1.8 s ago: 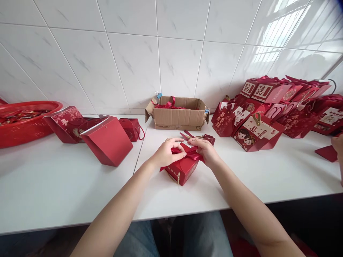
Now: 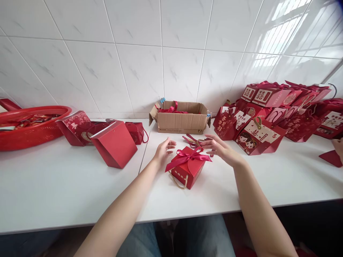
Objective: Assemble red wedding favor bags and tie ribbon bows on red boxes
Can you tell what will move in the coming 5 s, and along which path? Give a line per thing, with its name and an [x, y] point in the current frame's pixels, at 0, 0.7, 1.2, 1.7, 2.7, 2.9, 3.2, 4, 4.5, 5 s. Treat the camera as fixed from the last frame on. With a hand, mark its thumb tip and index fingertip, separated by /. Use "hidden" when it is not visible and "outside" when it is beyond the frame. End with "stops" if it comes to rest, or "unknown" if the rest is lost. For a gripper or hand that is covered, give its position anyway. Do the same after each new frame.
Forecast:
red gift box with ribbon bow and rope handle: [187, 168] [213, 173] hidden hidden [271, 161] stops
plain red favor bag: [116, 144] [116, 144] [116, 144] [116, 144] [119, 144] [135, 143] [161, 142] [180, 154] stops
left hand: [169, 136]/[174, 144] [171, 138]/[175, 145] [173, 139]/[176, 146] [173, 139]/[177, 147] [116, 138]/[90, 131] unknown
right hand: [209, 143]/[204, 136] [214, 185]/[232, 162] unknown

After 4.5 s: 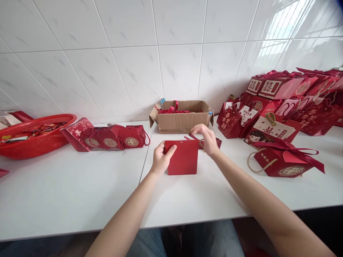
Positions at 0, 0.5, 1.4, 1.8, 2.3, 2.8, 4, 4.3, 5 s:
white and red illustrated card: hidden hidden [196, 114] [196, 114] [196, 113] [195, 114] [194, 107] [196, 96] [187, 130]
right hand: [199, 126]/[193, 133] [189, 126]/[190, 117] [190, 133]/[194, 124] [189, 132]/[193, 121] [189, 131]/[193, 123] [189, 127]/[194, 115] [190, 127]/[193, 112] [196, 112]/[200, 101] [197, 124]/[183, 119]

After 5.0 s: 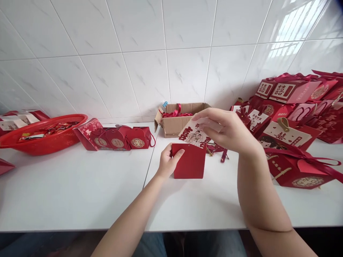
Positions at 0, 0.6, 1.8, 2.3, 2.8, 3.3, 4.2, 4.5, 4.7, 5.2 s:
plain red favor bag: [189, 161] [187, 161] [187, 160] [181, 154] [181, 155] [181, 155] [182, 155] [182, 155] [184, 156] [196, 168]
white and red illustrated card: [195, 133] [189, 154] [188, 152] [181, 147] [182, 148] [182, 148] [182, 147] [182, 148] [185, 149] [198, 158]
short red ribbon strip: hidden hidden [225, 154] [225, 154] [224, 150] [221, 147] [206, 157] [208, 157] [214, 157] [206, 179]
left hand: [184, 149]/[181, 148] [182, 149]/[178, 144] [182, 149]/[179, 143] [177, 145]/[173, 141] [177, 145]/[174, 142] [178, 145]/[174, 142] [178, 146]/[174, 141] [178, 145]/[174, 142] [181, 147]/[177, 143] [194, 159]/[190, 158]
right hand: [205, 127]/[191, 122] [186, 149]/[181, 151] [199, 137]/[198, 135] [223, 151]/[221, 150] [224, 157]/[223, 159] [223, 143]/[222, 144] [214, 146]/[211, 146] [213, 144]/[209, 144] [215, 141]/[210, 138] [205, 166]/[203, 165]

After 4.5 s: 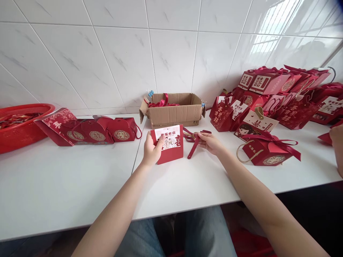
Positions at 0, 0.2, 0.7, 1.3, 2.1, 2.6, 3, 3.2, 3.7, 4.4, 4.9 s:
plain red favor bag: [168, 145] [170, 146] [182, 156] [181, 153] [183, 161] [183, 161] [182, 160] [182, 160] [180, 156] [183, 157] [184, 157]
white and red illustrated card: [168, 138] [171, 139] [184, 146] [184, 147] [185, 148] [185, 148] [184, 150] [185, 151] [183, 151] [184, 149] [185, 148]
short red ribbon strip: [194, 146] [199, 145] [191, 165] [189, 162] [192, 162] [187, 162] [186, 159] [186, 158] [186, 159] [188, 155] [190, 154]
left hand: [164, 136]/[160, 132] [167, 137]/[163, 134] [180, 148]/[176, 147] [182, 152]/[180, 149] [183, 154]/[186, 152] [183, 152]/[184, 154] [179, 151]/[174, 135] [179, 151]/[177, 145] [179, 153]/[179, 148] [179, 148]/[176, 141] [182, 150]/[178, 140]
right hand: [198, 134]/[195, 134] [200, 130]/[196, 127] [191, 153]/[188, 152] [192, 150]/[186, 152] [193, 154]/[183, 159] [193, 153]/[181, 158] [191, 152]/[189, 151] [190, 151]/[192, 151] [190, 152]/[192, 153] [191, 147]/[194, 147] [193, 146]/[196, 146]

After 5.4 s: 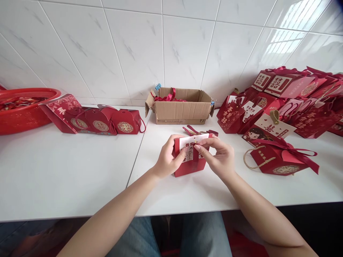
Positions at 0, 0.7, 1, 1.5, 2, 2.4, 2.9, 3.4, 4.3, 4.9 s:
plain red favor bag: [190, 156] [191, 158] [191, 157] [190, 156] [190, 155] [190, 155] [190, 156] [193, 156] [200, 150] [193, 154]
white and red illustrated card: [192, 147] [193, 148] [193, 149] [192, 149] [191, 146] [191, 145] [191, 146] [194, 152] [201, 148] [193, 153]
short red ribbon strip: [196, 157] [198, 155] [192, 154] [189, 156] [188, 155] [189, 155] [188, 153] [191, 156] [185, 144] [196, 129]
left hand: [188, 148]/[186, 141] [189, 150]/[187, 143] [188, 151]/[188, 142] [188, 151]/[188, 143] [187, 146]/[184, 138] [187, 146]/[185, 138] [187, 146]/[183, 143] [188, 155]/[187, 152] [178, 147]/[175, 150] [204, 119]/[198, 104]
right hand: [197, 146]/[199, 148] [199, 143]/[200, 145] [199, 144]/[200, 147] [200, 144]/[200, 147] [197, 145]/[197, 147] [197, 144]/[198, 147] [197, 140]/[198, 145] [198, 149]/[204, 145] [205, 140]/[212, 144] [197, 158]/[204, 158]

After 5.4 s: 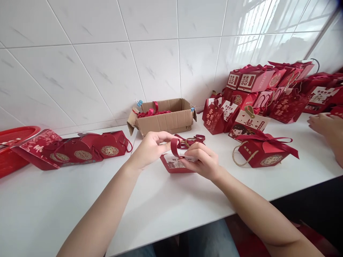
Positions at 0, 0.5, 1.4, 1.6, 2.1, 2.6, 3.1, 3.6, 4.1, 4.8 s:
short red ribbon strip: [175, 146] [176, 151] [177, 158] [176, 161] [175, 163] [173, 161] [174, 159] [177, 153] [182, 138] [179, 145]
left hand: [180, 144]/[183, 141] [177, 149]/[186, 147] [176, 156]/[179, 153] [175, 157]/[177, 158] [174, 157]/[176, 159] [173, 157]/[175, 155] [175, 157]/[180, 153] [176, 153]/[178, 158] [181, 144]/[182, 141] [178, 155]/[185, 142]
right hand: [182, 160]/[186, 161] [181, 160]/[187, 160] [181, 160]/[184, 160] [179, 161]/[181, 157] [180, 163]/[177, 158] [179, 160]/[176, 156] [179, 161]/[178, 159] [182, 156]/[183, 157] [184, 147]/[188, 141] [181, 156]/[189, 146]

